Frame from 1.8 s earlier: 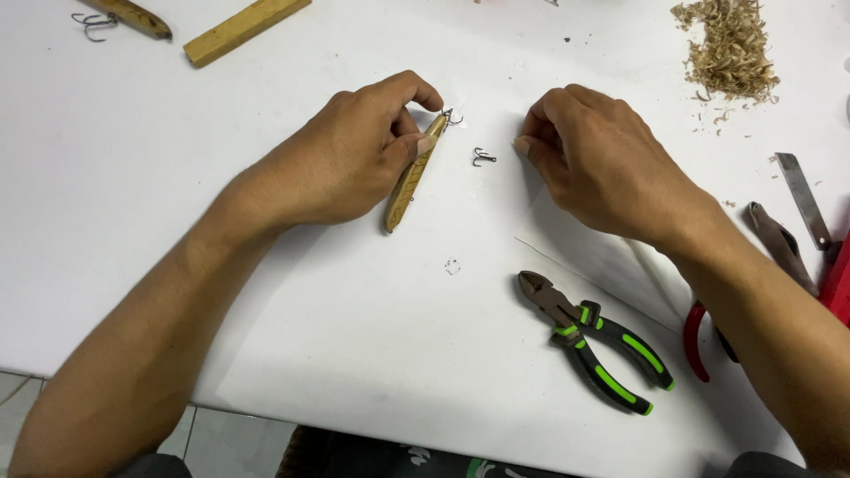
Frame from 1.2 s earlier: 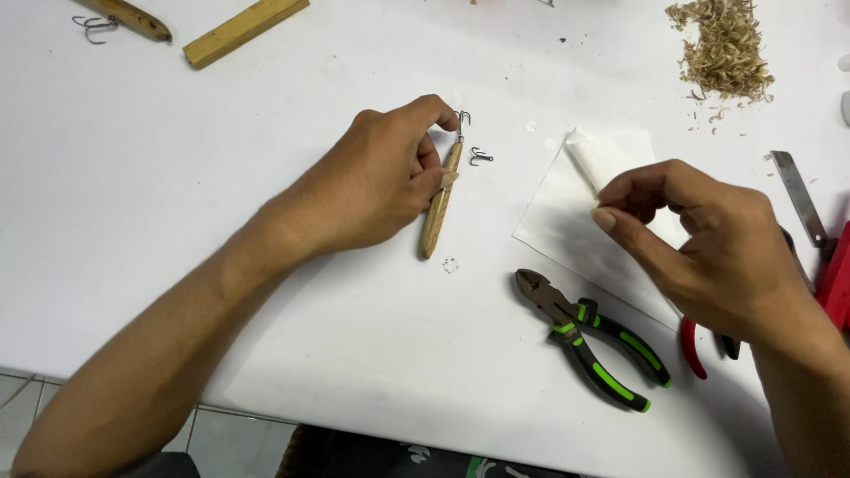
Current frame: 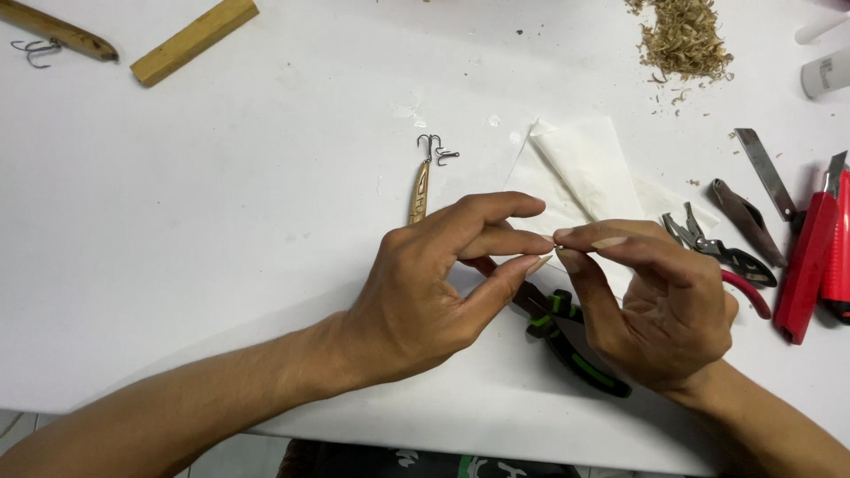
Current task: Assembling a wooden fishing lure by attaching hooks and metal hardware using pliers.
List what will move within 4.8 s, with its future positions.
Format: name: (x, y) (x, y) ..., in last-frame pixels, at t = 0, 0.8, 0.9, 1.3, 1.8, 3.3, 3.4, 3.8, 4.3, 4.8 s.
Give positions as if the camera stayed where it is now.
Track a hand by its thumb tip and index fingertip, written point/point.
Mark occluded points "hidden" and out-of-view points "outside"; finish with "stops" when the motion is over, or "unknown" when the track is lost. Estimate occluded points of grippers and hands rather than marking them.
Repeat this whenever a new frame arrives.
tiny metal split ring: (555, 244) (547, 245) (548, 245) (544, 248) (519, 197) (519, 197) (522, 204) (525, 214) (537, 231) (529, 228)
black-handled split ring pliers: (704, 246) (704, 246) (704, 246) (704, 246) (705, 249) (709, 248) (709, 248) (727, 269) (744, 266) (599, 290)
left hand: (537, 263)/(536, 213) (530, 252)/(531, 210) (530, 253)/(534, 209) (527, 258)/(532, 202) (507, 208)/(497, 160) (508, 209)/(497, 161) (514, 214)/(503, 166) (516, 220)/(507, 177) (515, 245)/(522, 196) (508, 239)/(516, 192)
right hand: (564, 256)/(617, 252) (558, 257)/(604, 243) (559, 256)/(603, 238) (557, 260)/(595, 239) (716, 276)/(742, 246) (695, 310)/(740, 232) (687, 313)/(735, 235) (702, 314)/(758, 261) (766, 323)/(681, 264) (591, 307)/(544, 316)

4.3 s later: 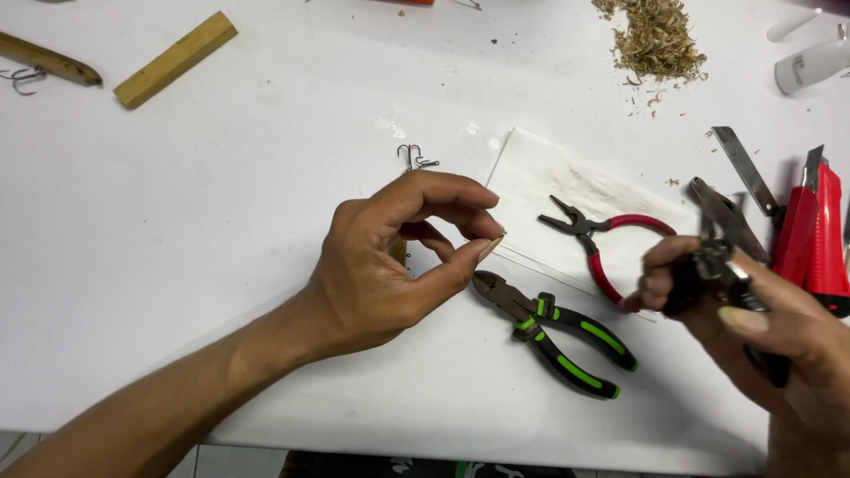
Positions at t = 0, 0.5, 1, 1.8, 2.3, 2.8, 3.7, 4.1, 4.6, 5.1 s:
tiny metal split ring: (503, 235) (495, 232) (508, 244) (511, 243) (514, 251) (510, 269) (511, 266) (508, 268) (517, 254) (527, 236)
black-handled split ring pliers: (717, 262) (571, 291) (542, 289) (544, 286) (540, 296) (536, 312) (535, 309) (534, 310) (544, 294) (554, 277)
left hand: (483, 249)/(486, 201) (476, 243)/(480, 197) (491, 256)/(492, 211) (487, 257)/(497, 216) (504, 306)/(520, 238) (494, 279)/(506, 268) (502, 292)/(506, 268) (501, 285)/(508, 267) (467, 244)/(467, 241) (422, 239)/(350, 244)
right hand: (739, 317)/(659, 262) (563, 307)/(521, 318) (537, 305)/(509, 335) (537, 301)/(508, 330) (538, 313)/(518, 353) (532, 334)/(512, 360) (530, 332)/(528, 373) (532, 333)/(531, 375) (526, 309)/(531, 341) (537, 291)/(528, 306)

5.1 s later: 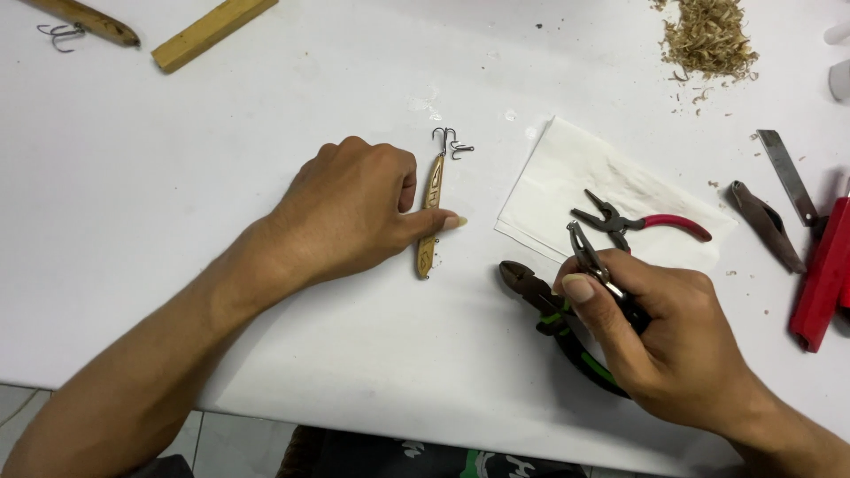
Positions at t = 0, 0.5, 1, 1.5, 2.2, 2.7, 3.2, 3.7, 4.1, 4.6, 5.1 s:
carved wooden lure with tail hook: (430, 214) (451, 212) (480, 193) (449, 147) (446, 124) (519, 163) (568, 206) (590, 225) (578, 221) (575, 225) (581, 232)
small treble hook: (461, 149) (470, 160) (513, 153) (515, 179) (517, 207) stops
tiny metal split ring: (570, 226) (571, 222) (600, 206) (595, 205) (588, 205) (586, 211) (586, 245) (581, 257) (576, 255) stops
black-handled split ring pliers: (596, 270) (597, 266) (623, 253) (621, 250) (614, 249) (611, 257) (606, 292) (602, 300) (597, 297) stops
left hand: (457, 224)/(385, 224) (447, 230)/(408, 229) (494, 201)/(482, 207) (451, 165)/(426, 183) (440, 141)/(412, 164) (513, 192)/(509, 175) (567, 264)/(558, 237) (585, 282)/(573, 255) (577, 281)/(564, 256) stops
right hand: (578, 282)/(564, 298) (577, 281)/(571, 300) (604, 262)/(605, 312) (603, 262)/(610, 317) (595, 261)/(607, 317) (590, 269)/(605, 328) (585, 304)/(595, 354) (583, 313)/(579, 354) (579, 307)/(583, 356) stops

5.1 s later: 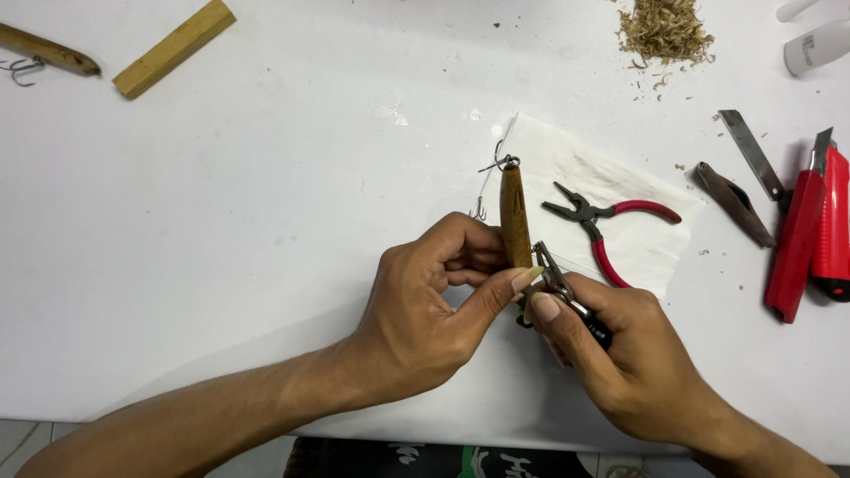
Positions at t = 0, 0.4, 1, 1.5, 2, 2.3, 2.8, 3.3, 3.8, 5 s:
carved wooden lure with tail hook: (515, 230) (514, 226) (510, 225) (510, 224) (511, 223) (506, 213) (514, 224) (504, 212) stops
tiny metal split ring: (535, 247) (536, 245) (531, 241) (529, 238) (527, 234) (527, 231) (527, 231) (526, 234) (531, 236) (536, 240)
black-handled split ring pliers: (559, 288) (559, 285) (551, 280) (549, 276) (547, 274) (547, 272) (548, 272) (548, 271) (558, 274) (565, 277)
left hand: (531, 277)/(516, 257) (529, 272)/(515, 256) (523, 267)/(504, 257) (521, 262)/(503, 256) (520, 259)/(508, 249) (523, 255)/(509, 245) (515, 253)/(508, 243) (522, 259)/(509, 244) (527, 262)/(511, 244) (524, 266)/(516, 245)
right hand: (542, 300)/(550, 342) (543, 301)/(552, 343) (536, 297)/(541, 342) (534, 293)/(540, 337) (531, 290)/(537, 330) (528, 290)/(536, 332) (533, 289)/(537, 331) (537, 290)/(534, 311) (546, 295)/(561, 315) (548, 297)/(541, 322)

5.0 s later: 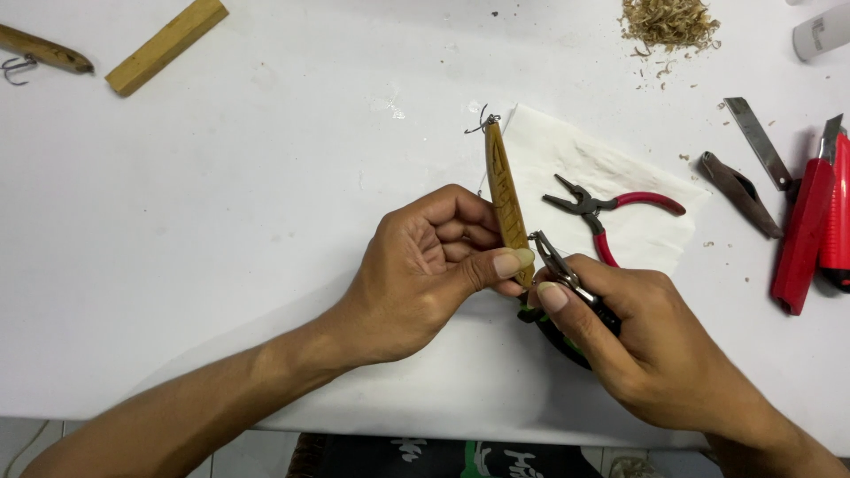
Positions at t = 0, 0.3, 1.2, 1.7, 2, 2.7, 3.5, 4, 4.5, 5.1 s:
carved wooden lure with tail hook: (506, 204) (504, 205) (517, 233) (519, 224) (522, 226) (476, 168) (462, 173) (477, 182) (489, 192) (491, 197)
tiny metal split ring: (534, 235) (532, 234) (539, 246) (543, 253) (545, 258) (496, 193) (496, 203) (495, 209) (509, 223) (515, 226)
black-handled split ring pliers: (563, 272) (557, 270) (662, 222) (577, 307) (571, 306) (719, 200) (696, 217) stops
red-handled round-nose pliers: (588, 207) (588, 207) (588, 207) (588, 207) (588, 207) (588, 207) (583, 215) (716, 199) (549, 281) (543, 274)
left hand: (520, 261)/(513, 240) (521, 261)/(508, 242) (485, 234)/(504, 215) (522, 280)/(530, 257) (526, 284)/(534, 257) (475, 208)/(492, 186) (458, 213)/(468, 192) (477, 222)/(487, 198) (492, 240)/(507, 217) (499, 243)/(505, 220)
right hand: (546, 292)/(540, 318) (548, 286)/(552, 301) (644, 233)/(658, 194) (602, 325)/(547, 311) (595, 322)/(543, 320) (702, 204)/(722, 183) (599, 272)/(624, 214) (703, 265)/(658, 195) (565, 309)/(519, 325) (553, 298)/(529, 330)

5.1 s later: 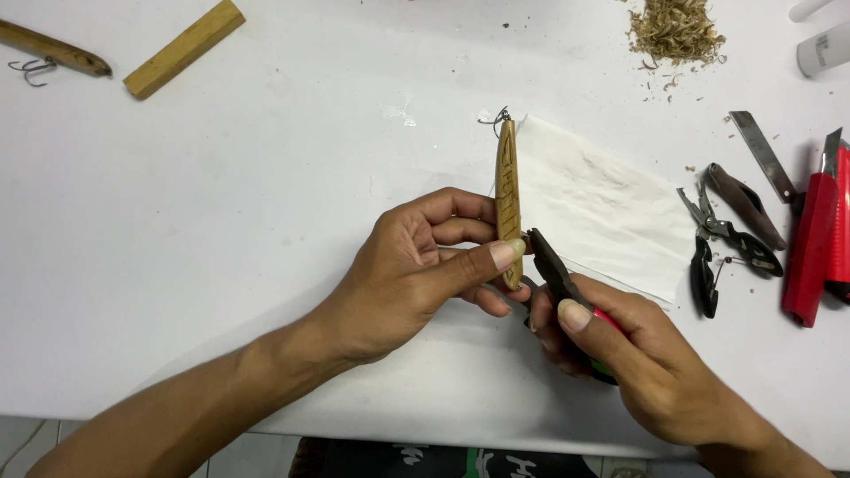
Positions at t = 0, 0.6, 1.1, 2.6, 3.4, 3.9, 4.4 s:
carved wooden lure with tail hook: (507, 204) (507, 205) (515, 205) (518, 204) (446, 130) (455, 141) (462, 144)
tiny metal split ring: (529, 234) (523, 234) (531, 237) (531, 239) (464, 153) (471, 171) (478, 175)
red-handled round-nose pliers: (560, 281) (558, 282) (567, 285) (586, 296) (622, 213) (612, 208) (612, 208)
left hand: (515, 250)/(520, 228) (513, 253)/(513, 227) (518, 262)/(520, 231) (512, 256)/(535, 218) (446, 170)/(425, 146) (455, 191)/(462, 168) (457, 194)/(467, 172)
right hand: (566, 306)/(539, 337) (556, 303)/(544, 324) (571, 306)/(545, 339) (588, 320)/(543, 339) (600, 215)/(624, 198) (491, 216)/(514, 219) (500, 218)/(507, 208)

